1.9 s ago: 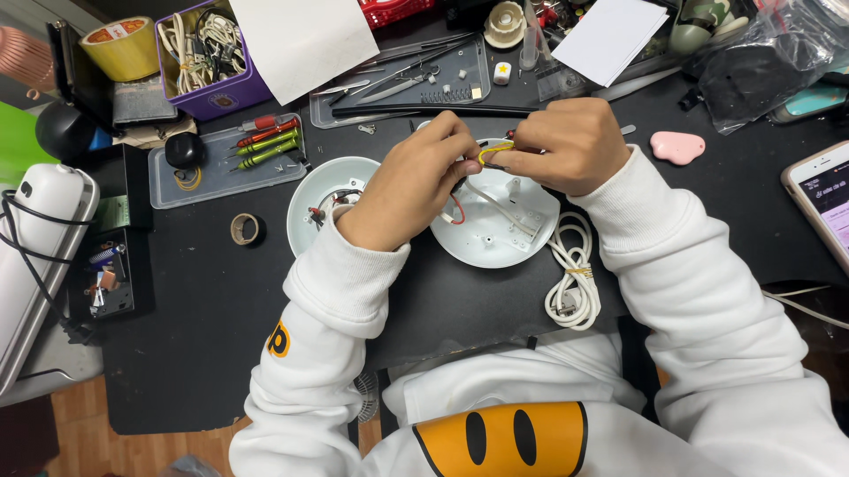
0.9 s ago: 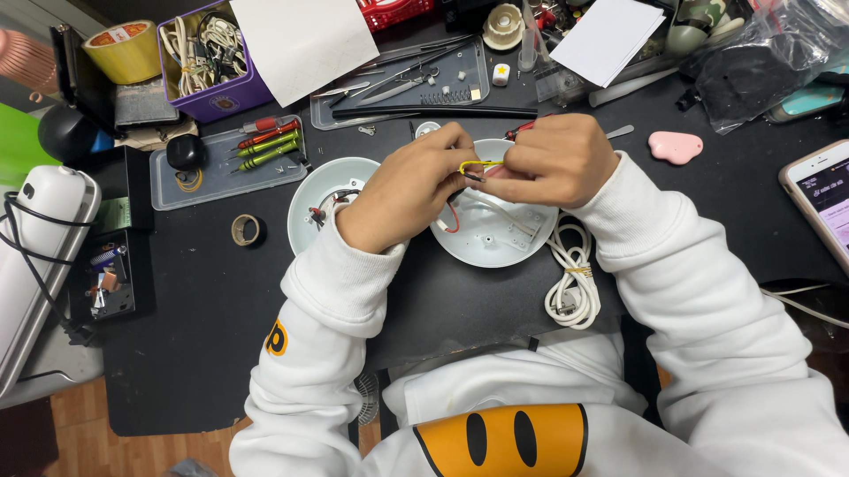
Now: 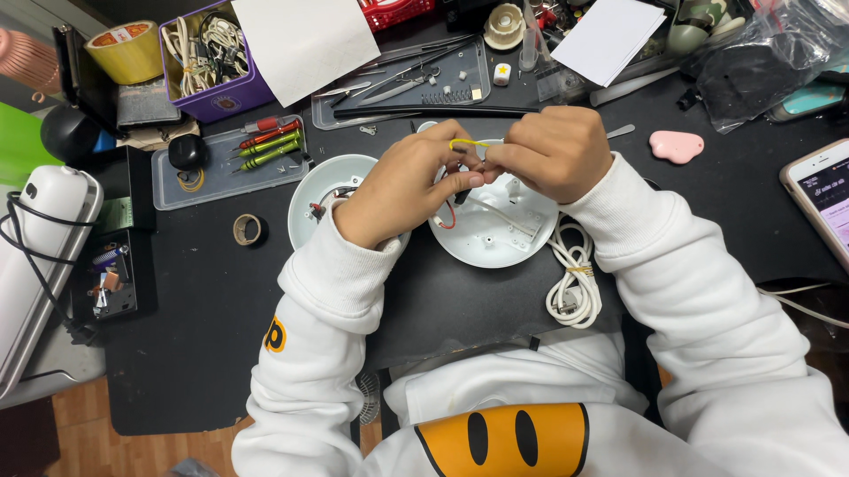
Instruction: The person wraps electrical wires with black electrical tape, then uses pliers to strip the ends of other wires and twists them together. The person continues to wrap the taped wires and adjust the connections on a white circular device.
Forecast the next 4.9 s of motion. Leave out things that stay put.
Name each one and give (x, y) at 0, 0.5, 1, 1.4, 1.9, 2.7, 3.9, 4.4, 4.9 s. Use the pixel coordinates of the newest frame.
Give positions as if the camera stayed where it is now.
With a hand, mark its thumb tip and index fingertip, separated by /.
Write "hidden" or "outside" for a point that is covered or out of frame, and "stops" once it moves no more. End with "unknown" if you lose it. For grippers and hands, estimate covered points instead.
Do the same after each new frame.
yellow wire: (467, 142) (475, 117) (488, 113) (481, 144) (488, 131) (493, 128) (485, 129) stops
left hand: (482, 177)/(475, 179) (467, 170)/(465, 170) (466, 165)/(467, 170) (469, 163)/(470, 168) (472, 164)/(470, 166) (468, 163)/(467, 162) (466, 157)/(464, 161) (469, 160)/(469, 161) (471, 167)/(467, 167)
right hand: (481, 156)/(490, 157) (472, 146)/(487, 156) (477, 153)/(488, 153) (491, 141)/(504, 163) (484, 147)/(485, 147) (484, 147)/(482, 144) (487, 141)/(492, 152) (481, 143)/(491, 150) (477, 150)/(490, 149)

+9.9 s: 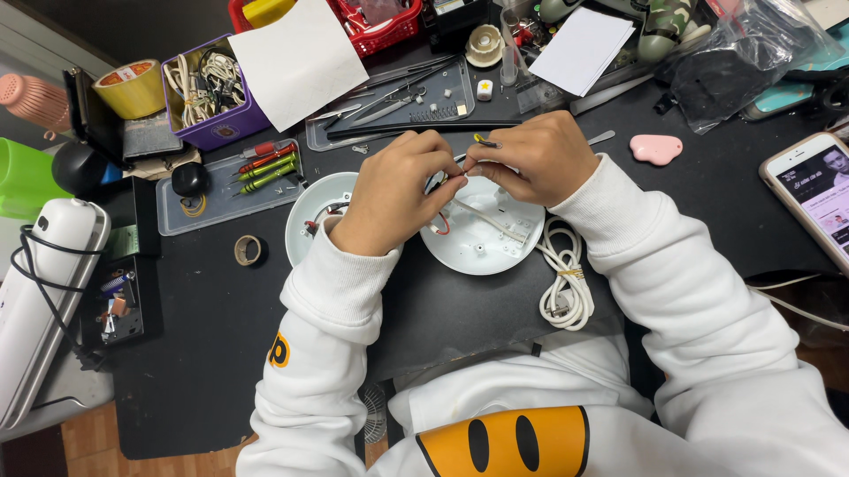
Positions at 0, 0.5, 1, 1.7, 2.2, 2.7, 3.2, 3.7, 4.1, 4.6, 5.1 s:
yellow wire: (480, 139) (480, 134) (489, 164) (495, 191) stops
piece of black electrical tape: hidden hidden (533, 196) (532, 196) (546, 192) (491, 166) (476, 152) (473, 153) (473, 159) stops
right hand: (467, 162)/(466, 160) (469, 164)/(471, 163) (498, 161)/(533, 159) (537, 200)/(537, 190) (543, 198)/(545, 194) (494, 162)/(497, 154) (485, 157)/(489, 141) (480, 155)/(496, 152) (475, 147)/(487, 163) (476, 150)/(490, 169) (475, 152)/(488, 170)

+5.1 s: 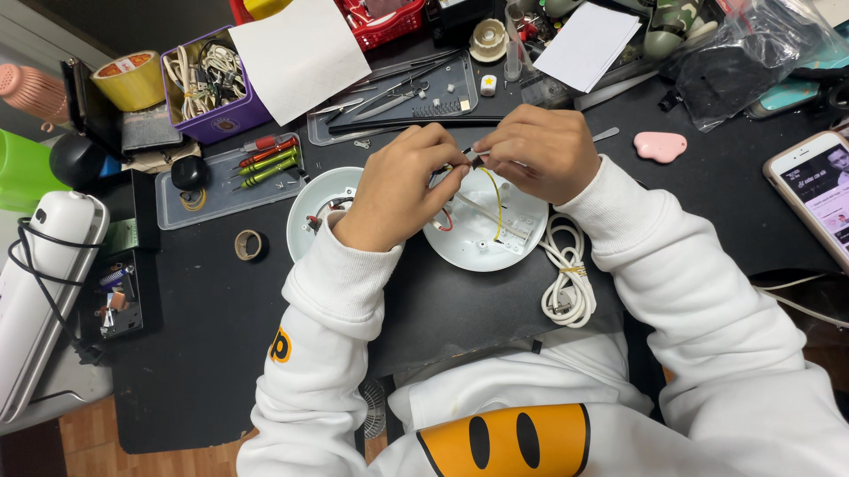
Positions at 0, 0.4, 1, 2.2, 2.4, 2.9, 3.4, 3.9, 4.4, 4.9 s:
right hand: (478, 148)/(491, 166) (474, 155)/(492, 167) (472, 157)/(487, 169) (475, 152)/(478, 160) (475, 155)/(475, 159) (477, 156)/(476, 161) (475, 152)/(478, 153) (474, 157)/(479, 164) (476, 156)/(473, 161) (473, 160)/(473, 158)

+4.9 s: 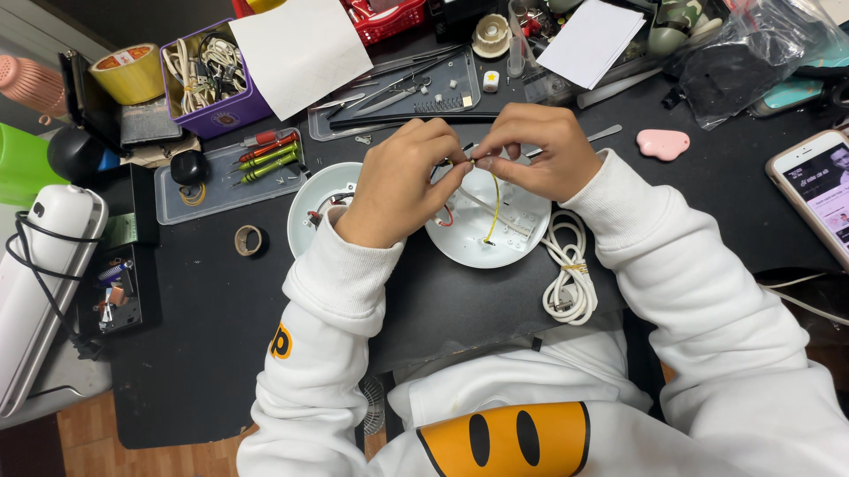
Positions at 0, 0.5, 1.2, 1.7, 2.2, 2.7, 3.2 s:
right hand: (476, 156)/(476, 155) (474, 152)/(476, 153) (472, 155)/(478, 157) (473, 149)/(479, 153) (475, 147)/(497, 154) (471, 155)/(488, 142) (476, 157)/(490, 142)

